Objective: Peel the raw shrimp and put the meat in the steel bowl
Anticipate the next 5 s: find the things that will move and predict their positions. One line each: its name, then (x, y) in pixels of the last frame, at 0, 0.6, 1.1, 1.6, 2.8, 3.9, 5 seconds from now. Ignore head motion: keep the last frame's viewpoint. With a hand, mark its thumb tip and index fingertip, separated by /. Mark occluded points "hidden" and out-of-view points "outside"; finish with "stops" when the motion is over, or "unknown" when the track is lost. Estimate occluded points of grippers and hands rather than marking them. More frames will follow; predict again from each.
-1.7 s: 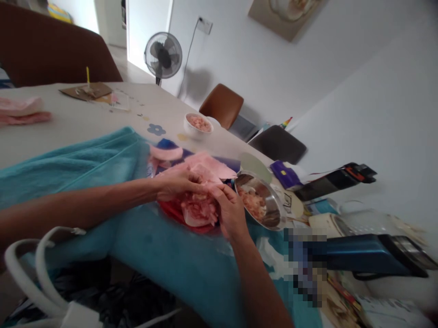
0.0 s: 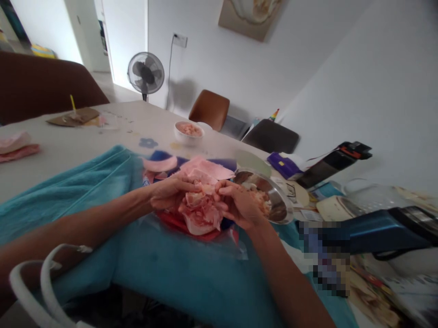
left hand: (203, 190)/(198, 190) (207, 192)/(198, 193) (212, 195)/(198, 196) (209, 196)/(201, 200) (210, 199)/(202, 201) (206, 197)/(199, 198) (204, 189)/(204, 191)
right hand: (219, 192)/(219, 190) (266, 182)/(260, 182) (258, 178)/(258, 170) (208, 199)/(205, 194) (213, 189)/(215, 200) (205, 195)/(208, 196) (255, 177)/(251, 178)

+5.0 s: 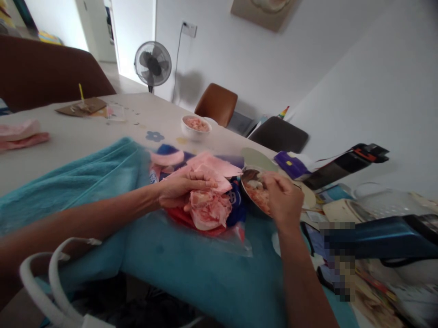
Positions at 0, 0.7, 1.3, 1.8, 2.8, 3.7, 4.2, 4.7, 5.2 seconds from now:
pink pomelo segment with membrane: (207, 194) (206, 196) (204, 197) (205, 200) (210, 194) (210, 192) (206, 193) (208, 193) (217, 190)
left hand: (214, 185)/(213, 187) (217, 187)/(214, 192) (215, 193)/(213, 196) (216, 197)/(212, 198) (218, 184)/(214, 185) (217, 196)/(210, 196) (209, 195)/(204, 195) (214, 195)/(210, 193) (224, 191)/(221, 192)
right hand: (265, 176)/(260, 176) (212, 194)/(211, 193) (216, 197)/(216, 201) (217, 199)/(213, 204) (263, 176)/(254, 178) (215, 198)/(215, 189) (210, 197)/(211, 191) (210, 198)/(209, 189) (217, 193)/(219, 186)

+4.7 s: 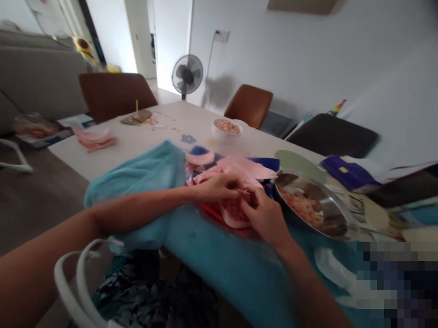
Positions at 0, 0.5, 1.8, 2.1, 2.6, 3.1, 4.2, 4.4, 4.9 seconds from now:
pink pomelo segment with membrane: (240, 193) (249, 191) (243, 193) (242, 193) (243, 193) (244, 194) (244, 188) stops
left hand: (245, 196)/(242, 193) (257, 193)/(254, 194) (256, 192)/(248, 193) (241, 190)/(236, 193) (247, 187)/(233, 192) (251, 188)/(234, 192) (244, 174)/(235, 178) (242, 175)/(234, 179) (246, 175)/(235, 180)
right hand: (241, 198)/(240, 190) (249, 194)/(251, 188) (251, 191)/(251, 185) (249, 190)/(251, 183) (261, 187)/(253, 189) (261, 189)/(261, 194) (257, 206)/(250, 208) (250, 214)/(242, 209) (247, 215)/(240, 212)

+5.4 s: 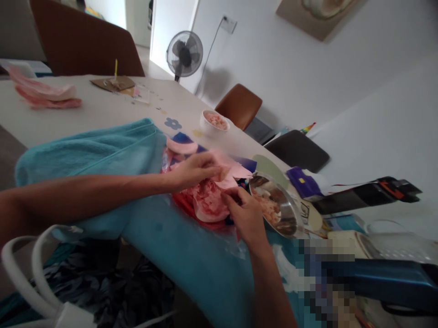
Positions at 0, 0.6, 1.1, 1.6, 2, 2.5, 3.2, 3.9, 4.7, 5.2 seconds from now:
left hand: (226, 170)/(214, 173) (229, 186)/(217, 188) (226, 191)/(213, 194) (231, 184)/(221, 188) (232, 187)/(225, 186) (231, 186)/(221, 185) (230, 188)/(221, 192) (229, 183)/(219, 185) (228, 180)/(224, 183) (228, 180)/(223, 180)
right hand: (224, 193)/(222, 197) (219, 189)/(229, 180) (224, 195)/(224, 189) (233, 193)/(234, 190) (232, 187)/(234, 184) (234, 186)/(235, 184) (231, 183)/(229, 188) (235, 183)/(234, 186) (228, 183)/(228, 187) (230, 188)/(229, 193)

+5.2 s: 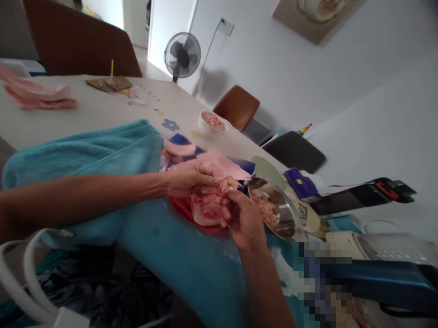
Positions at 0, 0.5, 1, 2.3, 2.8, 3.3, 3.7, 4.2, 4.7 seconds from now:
left hand: (226, 182)/(221, 183) (227, 184)/(213, 188) (227, 184)/(215, 189) (225, 193)/(215, 196) (222, 189)/(215, 187) (219, 186)/(220, 186) (220, 193)/(217, 192) (228, 197)/(218, 197) (223, 201)/(216, 196)
right hand: (228, 191)/(227, 196) (275, 187)/(273, 186) (282, 192)/(278, 191) (231, 193)/(230, 196) (283, 194)/(281, 192) (278, 189)/(277, 187) (222, 196)/(222, 186) (224, 192)/(223, 191) (233, 188)/(229, 198)

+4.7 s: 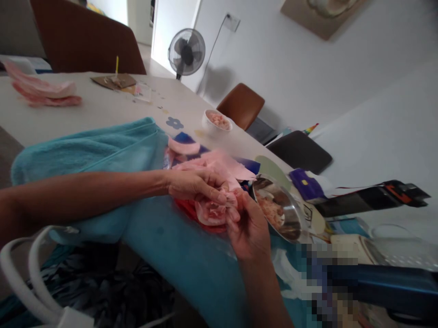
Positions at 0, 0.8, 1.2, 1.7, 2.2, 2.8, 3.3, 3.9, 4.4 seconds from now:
left hand: (230, 203)/(222, 197) (232, 198)/(224, 200) (229, 201)/(224, 204) (228, 198)/(218, 202) (226, 201)/(224, 203) (228, 194)/(222, 195) (227, 193)/(221, 194) (228, 189)/(214, 189) (227, 192)/(222, 194)
right hand: (240, 189)/(235, 199) (234, 187)/(232, 194) (235, 185)/(232, 198) (223, 192)/(229, 196) (232, 195)/(228, 198) (230, 197)/(231, 191) (238, 201)/(237, 193) (239, 200)/(240, 194) (236, 201)/(235, 192)

